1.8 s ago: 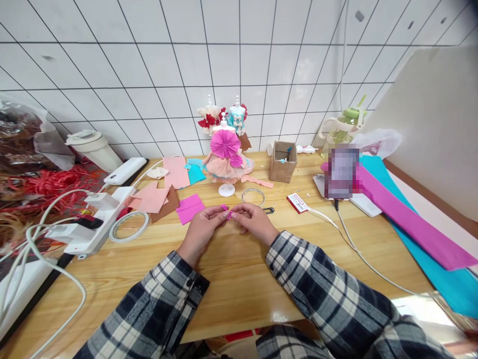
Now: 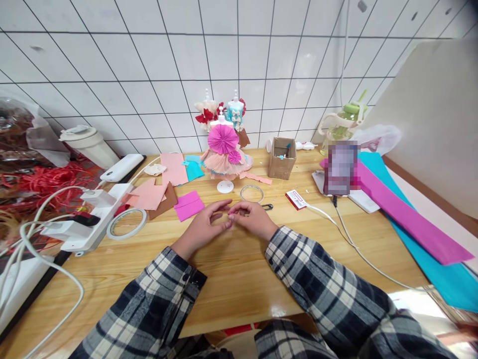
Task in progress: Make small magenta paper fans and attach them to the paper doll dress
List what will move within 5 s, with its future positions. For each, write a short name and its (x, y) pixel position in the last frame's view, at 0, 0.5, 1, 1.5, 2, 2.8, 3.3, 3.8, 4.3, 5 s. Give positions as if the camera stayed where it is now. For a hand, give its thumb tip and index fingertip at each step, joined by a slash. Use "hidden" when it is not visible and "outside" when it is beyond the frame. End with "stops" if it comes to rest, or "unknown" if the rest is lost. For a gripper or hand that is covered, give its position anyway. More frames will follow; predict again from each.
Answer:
small magenta paper fan: (231, 216) (229, 212) (224, 208) (223, 208) (223, 207) (226, 208) stops
black thread snips: (265, 206) (265, 206) (250, 210) (242, 211) (231, 212) hidden hidden hidden hidden hidden
left hand: (235, 224)/(234, 202) (230, 214)/(231, 212) (226, 211)/(227, 211) (224, 210)/(226, 212) (224, 209)/(225, 211) (227, 211)/(228, 212) stops
right hand: (229, 217)/(229, 216) (233, 208)/(232, 205) (257, 212)/(253, 210) (243, 214)/(245, 214) (232, 212)/(233, 216) (230, 213)/(231, 216) (230, 212)/(230, 217) (229, 212)/(227, 220) stops

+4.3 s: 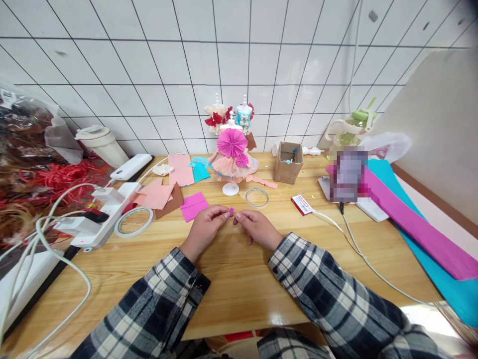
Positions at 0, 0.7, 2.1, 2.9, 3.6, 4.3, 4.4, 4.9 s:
small magenta paper fan: (232, 211) (232, 212) (215, 199) (222, 203) (234, 214) (231, 220) (233, 221) (232, 224)
left hand: (233, 214)/(234, 214) (234, 215)/(235, 216) (213, 200)/(216, 196) (225, 202)/(222, 204) (235, 211)/(235, 212) (234, 213)/(235, 212) (235, 214)/(234, 215) (232, 216)/(230, 212)
right hand: (235, 214)/(234, 224) (235, 214)/(233, 223) (227, 201)/(229, 203) (299, 162)/(297, 146) (235, 207)/(236, 208) (234, 215)/(234, 218) (234, 216)/(235, 218) (231, 221)/(234, 225)

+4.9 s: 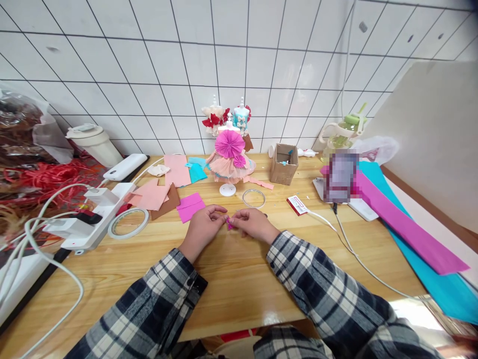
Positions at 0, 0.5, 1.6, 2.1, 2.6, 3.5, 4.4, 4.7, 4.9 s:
small magenta paper fan: (229, 224) (232, 215) (231, 222) stops
left hand: (230, 216)/(227, 213) (231, 212)/(224, 208) (231, 219)/(228, 212) (226, 222)/(228, 220) stops
right hand: (228, 221)/(231, 226) (232, 215)/(233, 216) (233, 220)/(235, 224) stops

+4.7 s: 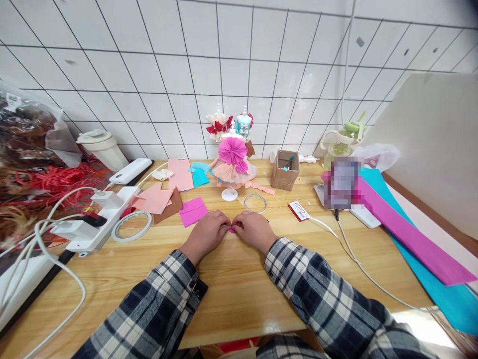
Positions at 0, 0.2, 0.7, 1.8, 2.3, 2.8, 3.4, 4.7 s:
small magenta paper fan: (232, 228) (232, 229) (232, 228) (233, 217) (231, 219) (230, 218) (226, 216) (224, 212)
black thread snips: hidden hidden (264, 221) hidden hidden hidden (242, 218) (230, 217)
left hand: (230, 226)/(231, 227) (229, 226)/(231, 228) (230, 226)/(231, 228) (232, 217)/(229, 217) (232, 216)/(229, 216) (230, 214)/(228, 215) (228, 216)/(226, 214) (224, 213)/(222, 210)
right hand: (233, 227)/(234, 227) (234, 227)/(235, 228) (237, 226)/(236, 224) (236, 217)/(234, 218) (232, 217)/(235, 219) (232, 217)/(235, 219) (244, 214)/(244, 213) (232, 218)/(233, 224)

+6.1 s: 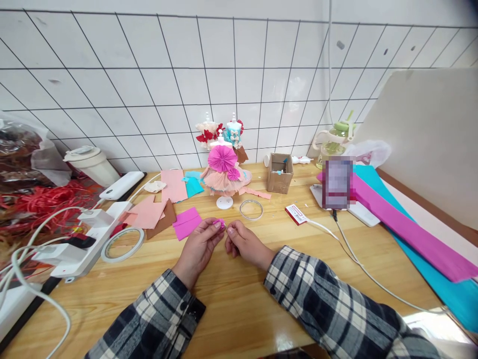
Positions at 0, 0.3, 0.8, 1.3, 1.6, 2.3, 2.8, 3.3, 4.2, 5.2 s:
small magenta paper fan: (220, 224) (222, 225) (221, 224) (221, 225) (222, 225) (222, 225) (224, 225) (226, 230) (227, 224) (230, 228)
black thread snips: (226, 228) (227, 228) (228, 227) (228, 228) (228, 228) (235, 221) (239, 224) hidden hidden hidden
left hand: (220, 226)/(217, 222) (221, 226)/(218, 222) (221, 226)/(218, 222) (222, 227)/(220, 223) (223, 227)/(220, 223) (223, 226)/(217, 220) (226, 227)/(221, 223) (232, 232)/(225, 226) (230, 229)/(229, 224) (229, 227)/(231, 228)
right hand: (227, 227)/(228, 235) (227, 228)/(229, 235) (228, 227)/(230, 234) (228, 227)/(230, 233) (229, 228)/(231, 233) (235, 223)/(237, 223) (241, 227)/(241, 222) (231, 227)/(230, 227) stops

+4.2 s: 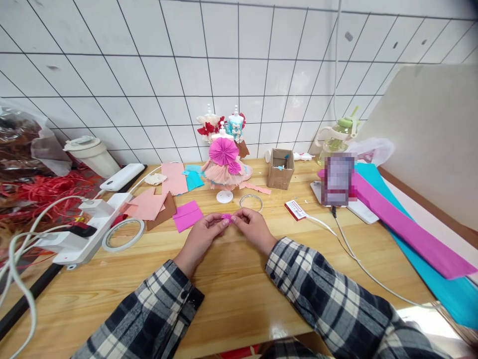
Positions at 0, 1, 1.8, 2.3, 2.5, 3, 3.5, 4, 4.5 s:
small magenta paper fan: (226, 217) (229, 221) (231, 220) (230, 226) (230, 223) (233, 225) (232, 229) (231, 226) (228, 226)
left hand: (229, 222)/(228, 217) (229, 220)/(230, 221) (230, 223)/(229, 224) (227, 226)/(227, 229) (227, 224)/(227, 228) (231, 225)/(229, 228) stops
right hand: (232, 217)/(233, 220) (230, 220)/(232, 220) (227, 225)/(229, 222) (229, 230)/(228, 217) (228, 228)/(229, 212) (229, 230)/(228, 214) (231, 234)/(228, 218) (231, 230)/(230, 213) (233, 227)/(220, 217)

